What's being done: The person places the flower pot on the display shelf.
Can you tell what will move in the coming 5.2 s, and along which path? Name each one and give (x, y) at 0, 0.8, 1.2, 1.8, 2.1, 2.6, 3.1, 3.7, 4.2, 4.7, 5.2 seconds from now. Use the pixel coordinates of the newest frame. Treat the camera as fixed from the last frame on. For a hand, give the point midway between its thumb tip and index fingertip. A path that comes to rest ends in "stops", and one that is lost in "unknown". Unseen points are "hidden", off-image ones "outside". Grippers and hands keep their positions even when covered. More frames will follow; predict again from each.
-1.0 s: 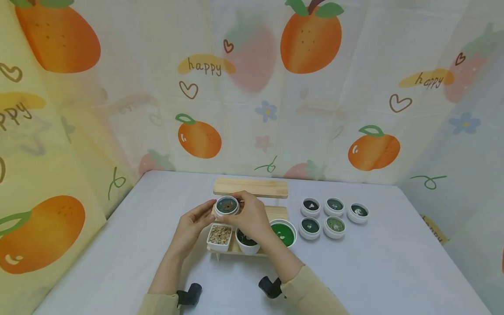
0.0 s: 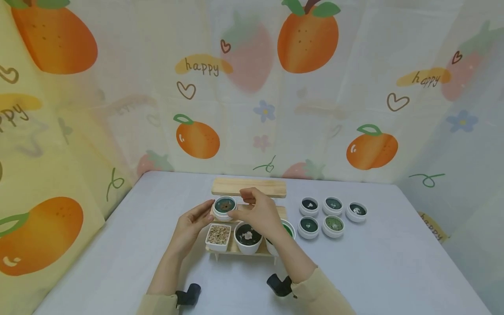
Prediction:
small white pot with light green top: (333, 227) (333, 227) (333, 227) (333, 227) (333, 227) (333, 227) (333, 227) (333, 227) (333, 226) (335, 223) (336, 215)
right hand: (230, 201) (274, 191) (295, 194) (321, 200) (331, 203) (336, 213) (333, 218) (329, 222) (328, 222) (329, 220) (331, 213)

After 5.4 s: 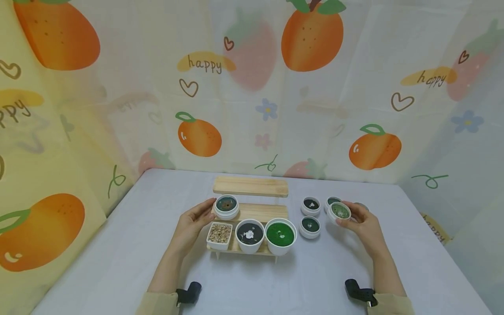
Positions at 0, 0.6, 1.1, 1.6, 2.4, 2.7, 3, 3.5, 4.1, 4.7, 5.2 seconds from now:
small white pot with light green top: (339, 213) (329, 202) (316, 198) (298, 197) (267, 203) (260, 207) (259, 206) (257, 206) stops
right hand: (333, 210) (322, 199) (310, 195) (293, 195) (262, 200) (256, 204) (255, 204) (252, 204) (250, 204) (250, 205) (256, 203)

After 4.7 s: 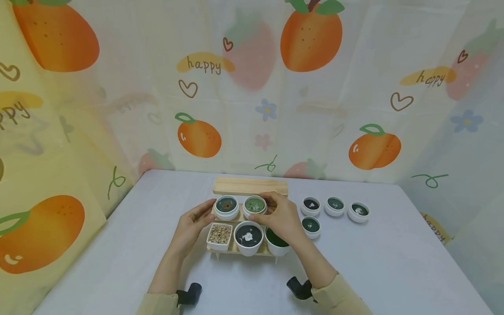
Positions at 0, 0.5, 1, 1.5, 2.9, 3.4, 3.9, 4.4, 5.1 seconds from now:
small white pot with dark green top: (311, 227) (311, 227) (311, 227) (311, 227) (311, 227) (311, 227) (311, 227) (310, 224) (310, 213)
right hand: (250, 205) (255, 203) (271, 198) (297, 197) (305, 219) (303, 221) (303, 223) (303, 221) (302, 210)

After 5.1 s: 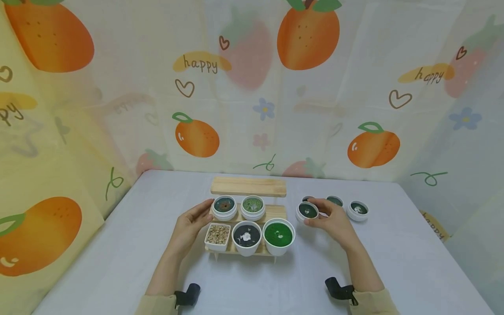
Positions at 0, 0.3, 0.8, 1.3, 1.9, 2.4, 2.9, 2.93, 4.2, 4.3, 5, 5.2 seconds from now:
small white pot with dark green top: (307, 213) (304, 208) (297, 207) (290, 207) (288, 207) (287, 207) (285, 207) stops
right hand: (301, 209) (298, 206) (291, 204) (285, 204) (283, 204) (282, 204) (281, 205) (280, 206) (280, 205) (286, 201) (344, 191) (351, 196)

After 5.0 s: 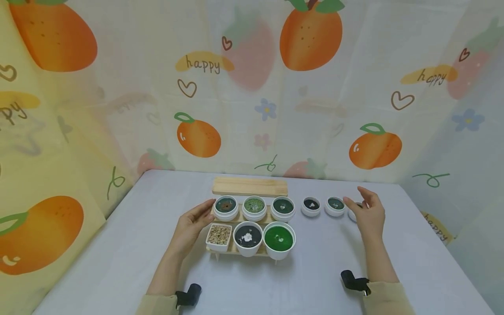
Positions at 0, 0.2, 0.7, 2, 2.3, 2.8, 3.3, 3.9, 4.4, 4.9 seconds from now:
small white pot with white-marbled green top: (354, 213) (354, 213) (354, 213) (360, 213) (361, 209) (356, 192) (336, 169) (301, 161) (268, 159) (238, 167)
right hand: (346, 192) (352, 197) (359, 204) (356, 211) (357, 207) (352, 190) (332, 168) (297, 159) (264, 158) (235, 164)

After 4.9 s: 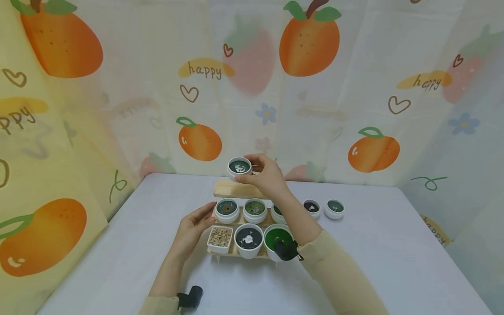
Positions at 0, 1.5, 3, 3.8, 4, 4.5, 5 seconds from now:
small white pot with white-marbled green top: (239, 169) (227, 181) stops
right hand: (236, 167) (223, 179) (233, 160) (295, 153) (310, 158) (332, 179) (335, 195)

